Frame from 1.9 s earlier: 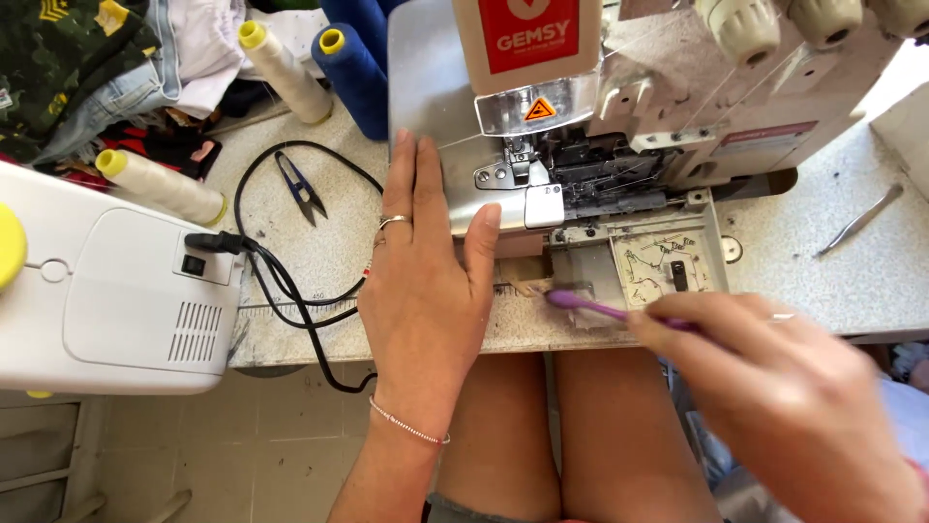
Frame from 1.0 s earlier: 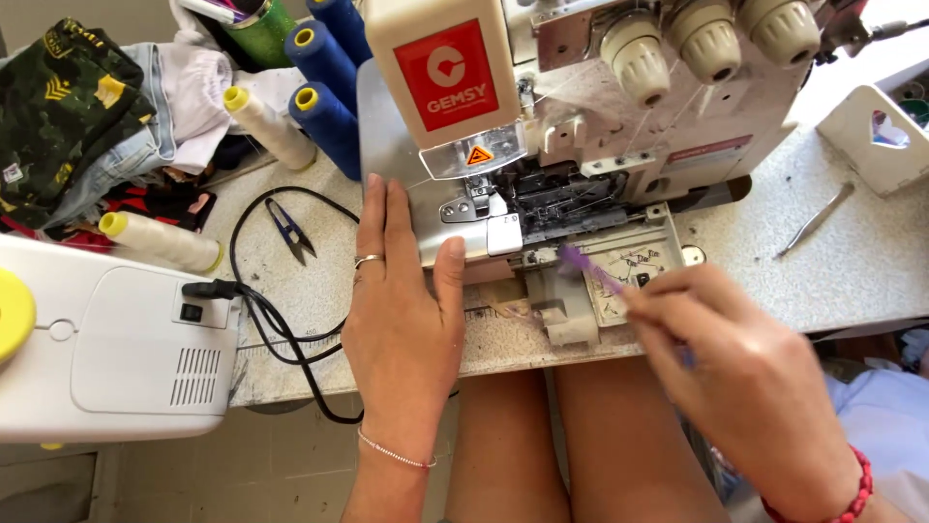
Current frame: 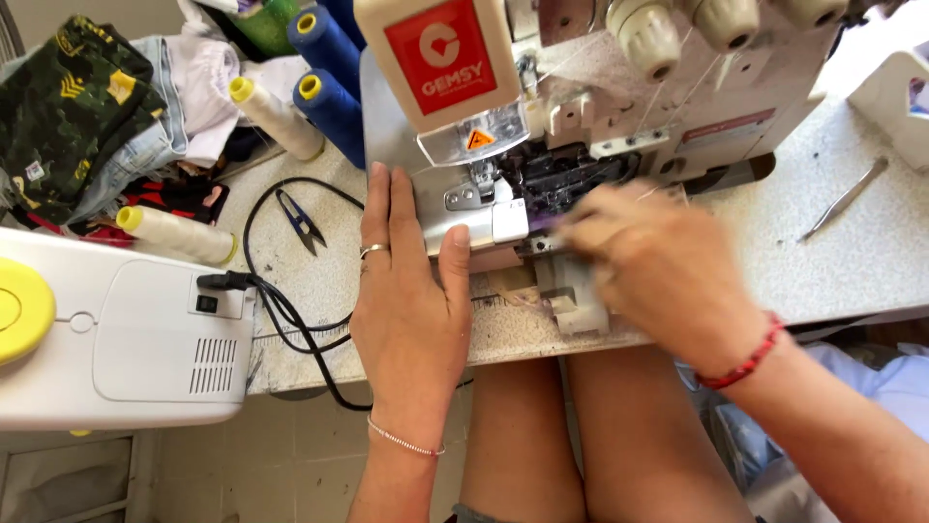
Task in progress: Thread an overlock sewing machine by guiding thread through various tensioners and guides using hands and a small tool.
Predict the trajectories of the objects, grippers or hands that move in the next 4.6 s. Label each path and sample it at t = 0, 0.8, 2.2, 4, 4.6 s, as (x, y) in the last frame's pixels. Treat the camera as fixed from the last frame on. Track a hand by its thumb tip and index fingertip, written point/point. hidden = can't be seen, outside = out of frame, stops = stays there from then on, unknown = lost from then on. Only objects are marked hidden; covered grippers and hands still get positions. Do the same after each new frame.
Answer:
purple toothbrush: (549, 224) (632, 211) (595, 212) (686, 214) (567, 220)
left hand: (459, 228)/(400, 175) (459, 228)/(400, 175) (441, 236)/(385, 182) (446, 205)/(395, 155) (467, 236)/(398, 193)
right hand: (588, 236)/(564, 236) (671, 214)/(645, 212) (680, 237)/(639, 229) (721, 215)/(700, 207) (620, 253)/(585, 229)

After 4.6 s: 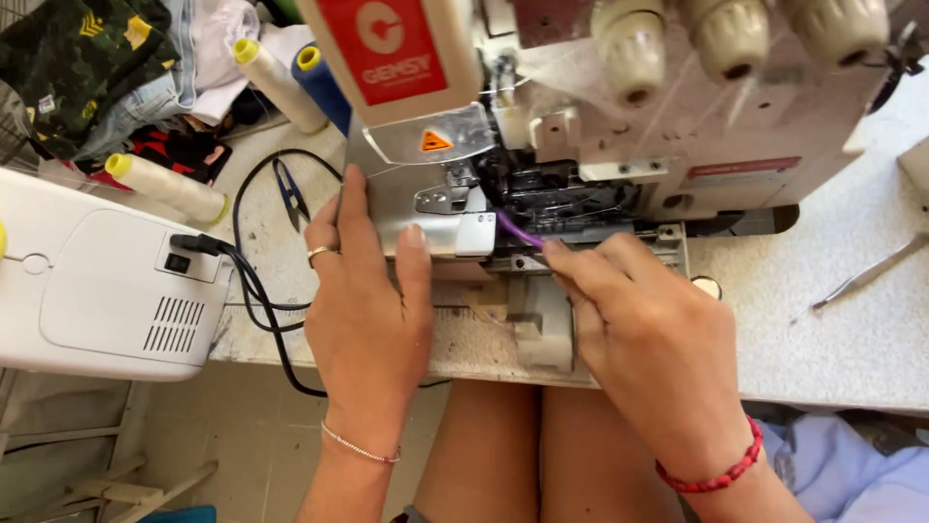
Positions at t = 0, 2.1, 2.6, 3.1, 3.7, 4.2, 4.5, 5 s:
purple toothbrush: (528, 238) hidden hidden outside (809, 233) stops
metal tweezers: (874, 270) (874, 270) (874, 270) (874, 270) (874, 270) (527, 199) (526, 189) (506, 184)
left hand: (414, 237)/(356, 178) (362, 196)/(331, 159) (404, 232)/(311, 168) (415, 247)/(328, 180) (400, 240)/(320, 176) (407, 235)/(322, 172) stops

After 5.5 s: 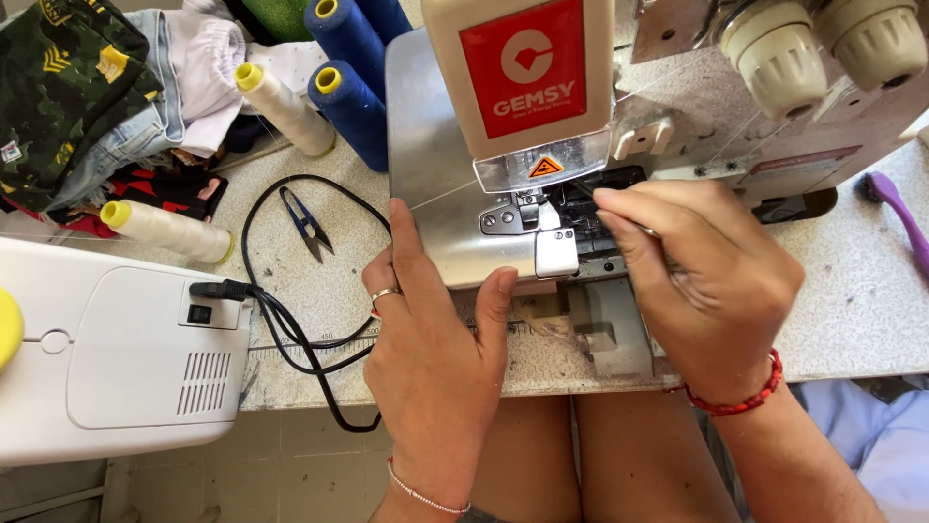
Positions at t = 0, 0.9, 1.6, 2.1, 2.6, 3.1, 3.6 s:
metal tweezers: (621, 212) (629, 211) (642, 209) (617, 202) (621, 193) (829, 332) (609, 218)
right hand: (609, 201)/(602, 194) (610, 198)/(612, 186) (616, 201)/(615, 185) (606, 207)/(605, 186) (629, 242)/(598, 213) (867, 330)/(850, 319) (632, 204)/(617, 199)

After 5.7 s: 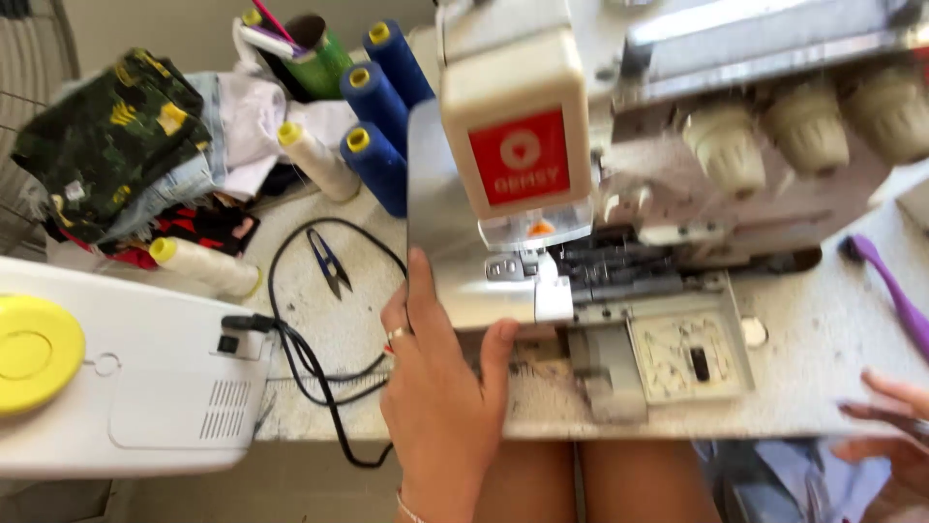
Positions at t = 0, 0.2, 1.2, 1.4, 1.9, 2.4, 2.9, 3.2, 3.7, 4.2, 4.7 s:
metal tweezers: hidden hidden hidden (910, 373) (844, 349) (832, 328) stops
left hand: (504, 323)/(414, 262) (506, 334)/(419, 269) (540, 344)/(411, 264) (523, 339)/(399, 261) (474, 401)/(379, 315) (470, 278)/(448, 263) (458, 174)/(474, 179) (496, 253)/(477, 244) (461, 250)/(470, 250) (437, 262)/(466, 274) (418, 237)/(439, 255)

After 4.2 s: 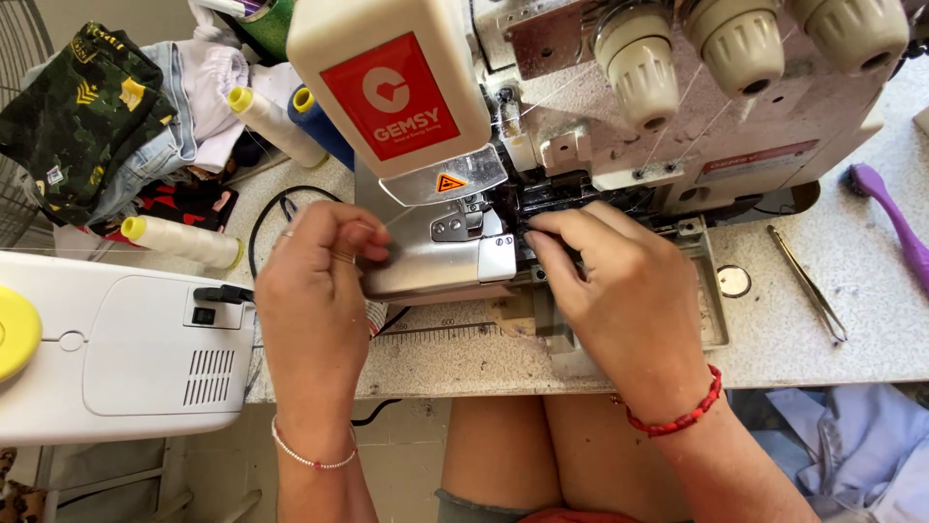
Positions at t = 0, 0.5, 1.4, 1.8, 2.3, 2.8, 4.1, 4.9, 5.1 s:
white thread strand: (398, 216) (376, 205) (396, 221) (362, 208) (397, 194) (381, 197) hidden (391, 175) (391, 174)
left hand: (351, 231)/(381, 242) (322, 207)/(351, 225) (337, 222)/(362, 226) (277, 220)/(304, 228) (360, 193)/(344, 184) (323, 133)/(340, 119) (433, 188)/(430, 176) (393, 143)/(385, 135) (413, 154)/(415, 154)
right hand: (542, 234)/(536, 227) (521, 207)/(517, 200) (526, 195)/(521, 196) (520, 199)/(512, 200) (512, 200)/(506, 201) (574, 278)/(576, 270) (731, 317)/(702, 354) (723, 314)/(697, 357) (724, 316)/(694, 364)

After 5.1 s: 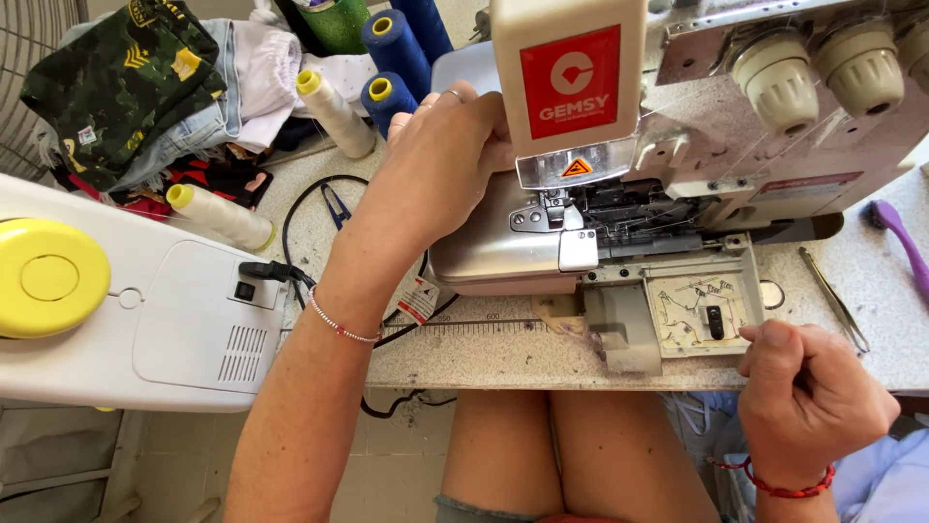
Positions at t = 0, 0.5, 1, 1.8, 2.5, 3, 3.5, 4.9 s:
white thread strand: (505, 157) (505, 154) (487, 182) (439, 250) (512, 223) (506, 240) (501, 237) (498, 298)
left hand: (509, 144)/(507, 146) (477, 143)/(480, 145) (458, 179)/(455, 142) (438, 228)/(438, 239) (507, 255)/(480, 234) (468, 225)/(464, 223) (482, 213)/(478, 231) (447, 385)/(464, 389)
right hand: (789, 315)/(751, 361) (788, 315)/(752, 359) (727, 309)/(710, 315) (485, 221)/(487, 229) (738, 223)/(740, 220) (701, 232)/(695, 243) (706, 231)/(705, 239) (503, 328)/(492, 341)

